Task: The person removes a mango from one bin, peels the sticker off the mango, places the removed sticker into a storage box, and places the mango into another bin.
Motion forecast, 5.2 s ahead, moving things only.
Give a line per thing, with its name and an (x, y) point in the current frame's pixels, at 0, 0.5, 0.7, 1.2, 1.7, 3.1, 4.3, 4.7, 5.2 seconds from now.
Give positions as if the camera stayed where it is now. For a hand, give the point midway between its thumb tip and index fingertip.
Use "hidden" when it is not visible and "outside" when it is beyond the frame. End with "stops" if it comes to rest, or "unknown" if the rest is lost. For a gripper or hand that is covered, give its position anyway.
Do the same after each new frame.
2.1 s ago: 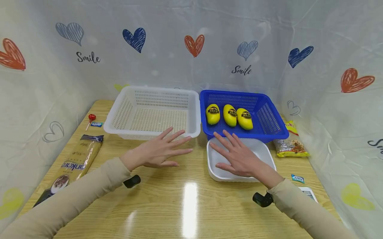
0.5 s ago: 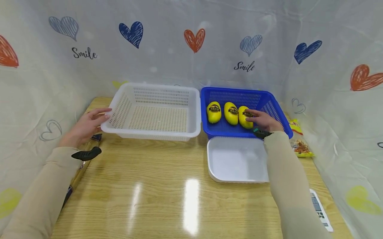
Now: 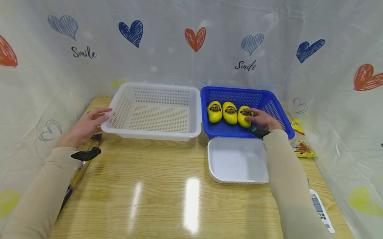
yellow mango: (244, 117) (249, 114) (251, 114) (225, 137) (174, 173) (175, 165) stops
round black and gold sticker: (246, 114) (249, 110) (252, 109) (226, 135) (173, 169) (176, 162) stops
left hand: (108, 112) (108, 112) (108, 112) (107, 113) (107, 113) (105, 110) (175, 159) (175, 158) (174, 162)
right hand: (243, 115) (246, 113) (250, 114) (226, 140) (173, 173) (174, 164) (185, 152) (182, 154) (180, 157)

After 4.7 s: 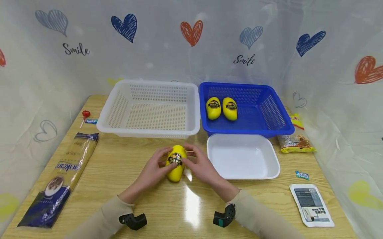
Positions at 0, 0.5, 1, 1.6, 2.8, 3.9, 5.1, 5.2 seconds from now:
round black and gold sticker: (175, 159) (175, 161) (177, 161) (176, 161) (222, 155) stops
right hand: (181, 152) (178, 155) (179, 156) (176, 159) (222, 153) stops

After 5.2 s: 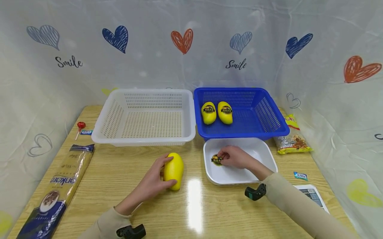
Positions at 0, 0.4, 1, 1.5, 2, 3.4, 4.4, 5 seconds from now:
yellow mango: (174, 171) (173, 171) (170, 171) (168, 171) (169, 171) (165, 128) stops
left hand: (173, 169) (173, 168) (134, 141) (94, 121) (96, 125) stops
right hand: (220, 160) (215, 154) (173, 167) (161, 169) (163, 168) (158, 122) (163, 117) (230, 96)

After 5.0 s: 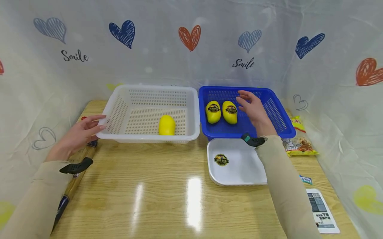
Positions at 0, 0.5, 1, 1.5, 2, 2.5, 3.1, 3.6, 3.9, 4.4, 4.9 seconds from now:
yellow mango: (230, 112) (229, 113) (227, 113) (231, 113) (211, 126) (183, 190) (178, 171) stops
round black and gold sticker: (231, 110) (230, 110) (227, 110) (229, 109) (210, 125) (181, 189) (176, 170) (178, 170) stops
left hand: (102, 121) (102, 120) (102, 121) (102, 120) (103, 121) (103, 121) (102, 121) (107, 124) (162, 161) (177, 168) (178, 169)
right hand: (236, 95) (228, 111) (225, 112) (227, 109) (210, 126) (180, 188) (175, 171) (182, 167) stops

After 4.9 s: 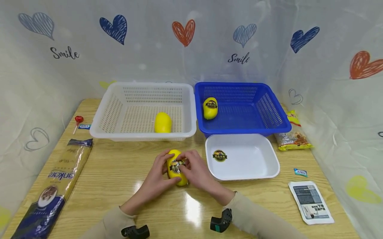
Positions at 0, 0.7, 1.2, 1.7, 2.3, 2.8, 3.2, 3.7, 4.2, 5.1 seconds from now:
round black and gold sticker: (177, 166) (205, 144) (230, 150) (234, 154) stops
left hand: (175, 167) (176, 167) (176, 167) (177, 167) (177, 167) (178, 167) (178, 167) (174, 164) (106, 119) (98, 119)
right hand: (177, 164) (206, 142) (230, 147) (232, 152) (234, 156) (231, 158) (226, 155) (192, 169) (173, 173) (169, 164)

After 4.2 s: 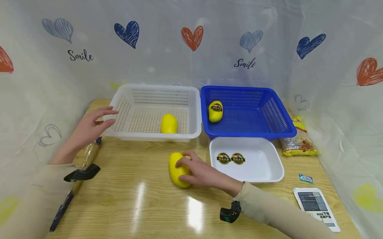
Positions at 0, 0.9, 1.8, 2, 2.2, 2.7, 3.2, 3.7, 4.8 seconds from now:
yellow mango: (179, 170) (178, 163) (177, 122) (173, 124) (173, 125) (178, 122) stops
yellow mango: (215, 112) (215, 112) (215, 112) (215, 112) (215, 112) (215, 112) (215, 112) (214, 111) (199, 147)
left hand: (116, 118) (108, 118) stops
right hand: (177, 172) (174, 162) (170, 121) (169, 122) (169, 123) (173, 116) (219, 99) (210, 111) (194, 152)

